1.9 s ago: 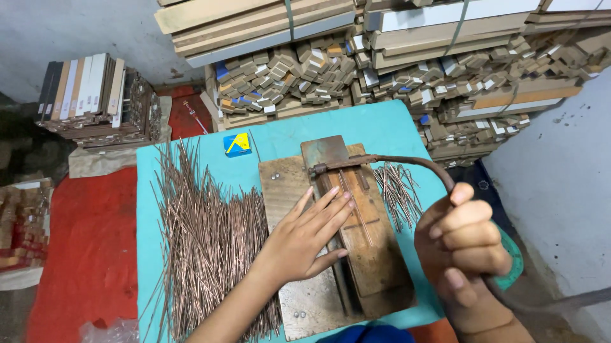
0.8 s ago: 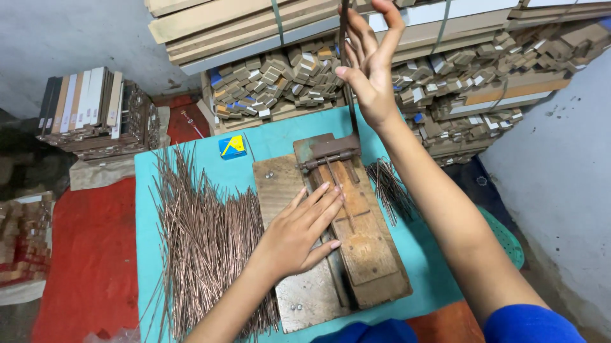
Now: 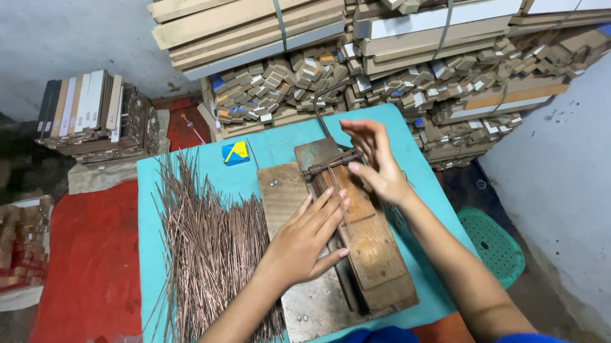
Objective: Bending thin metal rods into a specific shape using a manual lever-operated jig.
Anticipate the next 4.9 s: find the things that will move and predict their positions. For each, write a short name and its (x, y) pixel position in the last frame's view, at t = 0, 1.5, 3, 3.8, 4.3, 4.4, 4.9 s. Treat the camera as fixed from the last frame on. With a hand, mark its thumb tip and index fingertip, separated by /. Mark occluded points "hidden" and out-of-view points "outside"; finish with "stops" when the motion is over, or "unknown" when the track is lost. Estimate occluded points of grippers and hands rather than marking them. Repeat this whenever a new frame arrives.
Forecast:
thin copper rod: (340, 200) (333, 189) (402, 195) hidden hidden hidden hidden
left hand: (350, 252)/(348, 202) (338, 250)/(342, 204) (298, 296)/(293, 243) (238, 290)/(234, 250) (232, 268)/(230, 264) stops
right hand: (350, 163)/(353, 125) (334, 233)/(347, 243) (405, 212)/(415, 228) (334, 264)/(348, 270) (252, 201)/(251, 203) (248, 198)/(245, 201) (246, 198)/(244, 199)

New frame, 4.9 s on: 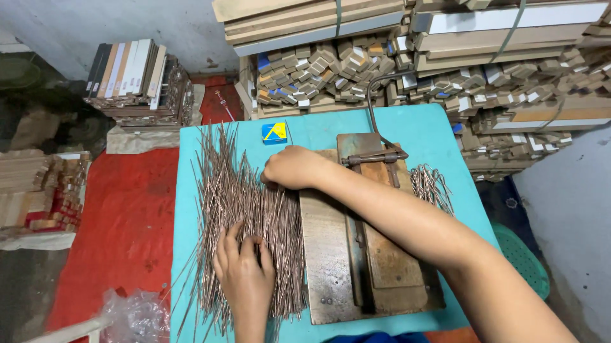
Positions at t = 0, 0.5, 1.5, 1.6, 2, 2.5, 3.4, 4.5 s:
thin copper rod: hidden (275, 190) (331, 187) (331, 186) (330, 188) (329, 188) (369, 133) (388, 116)
left hand: (261, 246)/(259, 243) (273, 237)/(270, 220) (324, 202)/(327, 188) (322, 202)/(326, 187) (320, 207)/(322, 193) (319, 212)/(322, 197) (357, 204)/(360, 192) (359, 193)/(364, 178)
right hand: (282, 180)/(280, 181) (274, 170)/(279, 167) (352, 182)/(346, 172) (350, 179)/(343, 173) (352, 187)/(344, 184) (343, 187)/(336, 180) (364, 149)/(365, 146) (377, 139)/(378, 137)

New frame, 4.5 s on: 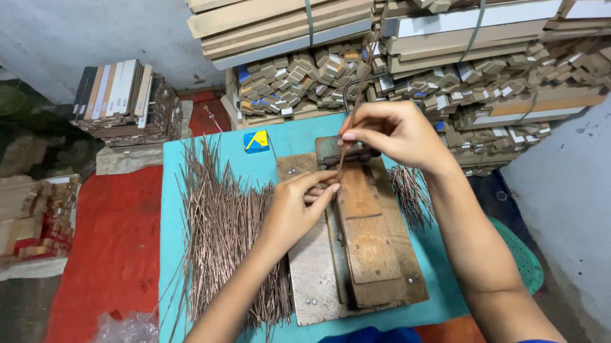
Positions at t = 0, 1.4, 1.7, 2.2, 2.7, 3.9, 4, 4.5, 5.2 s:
curved metal jig lever: (345, 95) (345, 95) (345, 95) (345, 95) (345, 95) (383, 19) (396, 17) (456, 163) (454, 179)
thin copper rod: (353, 114) (348, 137) (347, 146) (346, 156) (347, 155) (349, 156) (350, 160) (359, 187) (359, 194)
left hand: (335, 189)/(338, 175) (336, 205)/(351, 183) (339, 211)/(355, 184) (347, 223)/(361, 194) (350, 225)/(360, 195) (354, 224)/(360, 189) stops
right hand: (344, 136)/(344, 134) (345, 119)/(344, 118) (343, 138)/(343, 136) (342, 153)/(339, 150) (361, 108)/(362, 109) (373, 38)/(375, 13) (383, 48)/(390, 12) (435, 176)/(442, 173) (431, 196)/(436, 192)

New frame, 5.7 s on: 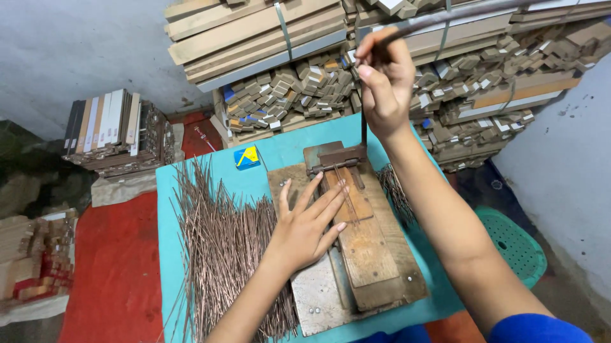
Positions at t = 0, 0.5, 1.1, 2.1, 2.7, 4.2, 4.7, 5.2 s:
curved metal jig lever: (374, 50) (333, 59) (326, 100) stops
thin copper rod: (347, 194) (350, 193) (348, 189) (339, 195) (339, 197) (345, 139) (405, 134) (412, 190)
left hand: (345, 225)/(347, 190) (344, 223)/(347, 188) (342, 222)/(345, 188) (339, 226)/(343, 192) (341, 227)/(342, 191) (352, 257)/(351, 216) stops
right hand: (362, 69)/(363, 52) (329, 76)/(342, 58) (328, 120)/(327, 108) (348, 237)/(339, 226) (345, 234)/(337, 218) (364, 162)/(357, 156) (428, 152)/(431, 147) (421, 224)/(416, 216)

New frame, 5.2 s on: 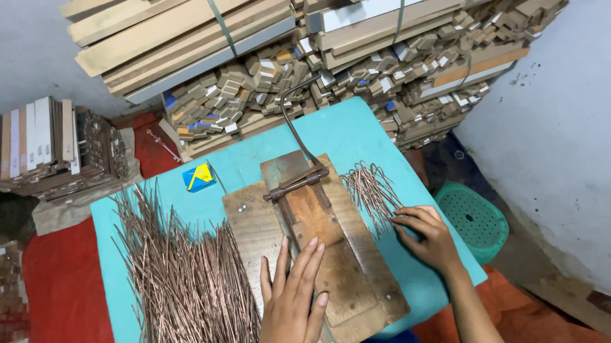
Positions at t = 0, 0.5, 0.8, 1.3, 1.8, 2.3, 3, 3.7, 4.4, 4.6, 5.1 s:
pair of thin copper rods: hidden hidden hidden hidden hidden hidden (213, 255) (182, 269) (250, 215) (275, 217) (299, 198)
left hand: (327, 295)/(321, 248) (327, 291)/(322, 247) (327, 291)/(322, 246) (260, 302)/(237, 263) (226, 286)/(205, 250) (217, 268)/(212, 239) (217, 262)/(215, 246) (188, 259)/(189, 241) (250, 212)/(248, 186) (280, 222)/(276, 204) (302, 219)/(293, 206)
right hand: (396, 229)/(391, 220) (352, 186)/(356, 155) (347, 189)/(342, 164) (370, 180)/(365, 167) (372, 182)/(365, 172) (369, 184)/(361, 175) (367, 182)/(361, 173) (284, 238)/(264, 223) (269, 235)/(262, 229) (286, 232)/(281, 228) (313, 232)/(310, 225)

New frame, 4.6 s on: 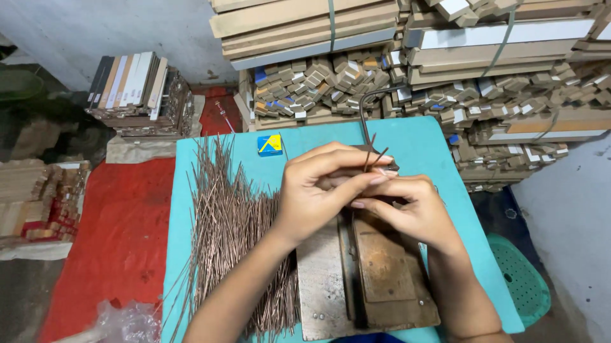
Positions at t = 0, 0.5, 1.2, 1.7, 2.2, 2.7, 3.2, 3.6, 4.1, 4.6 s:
pair of thin copper rods: (363, 181) (391, 170) (392, 189) (397, 189) (392, 193) (391, 192) (386, 191) (388, 198) (403, 198) (402, 183)
left hand: (380, 178)/(381, 162) (406, 177)/(402, 164) (406, 190)/(415, 181) (404, 191)/(419, 186) (407, 187)/(415, 184) (409, 184)/(420, 161) (404, 183)/(416, 156) (420, 195)/(423, 172) (423, 202)/(427, 180) (425, 187)/(431, 164)
right hand: (358, 203)/(355, 198) (382, 210)/(380, 204) (382, 222)/(379, 216) (383, 223)/(375, 222) (383, 220)/(373, 221) (382, 220)/(368, 220) (374, 218)/(361, 214) (376, 221)/(367, 215) (375, 222)/(372, 212) (369, 216)/(372, 210)

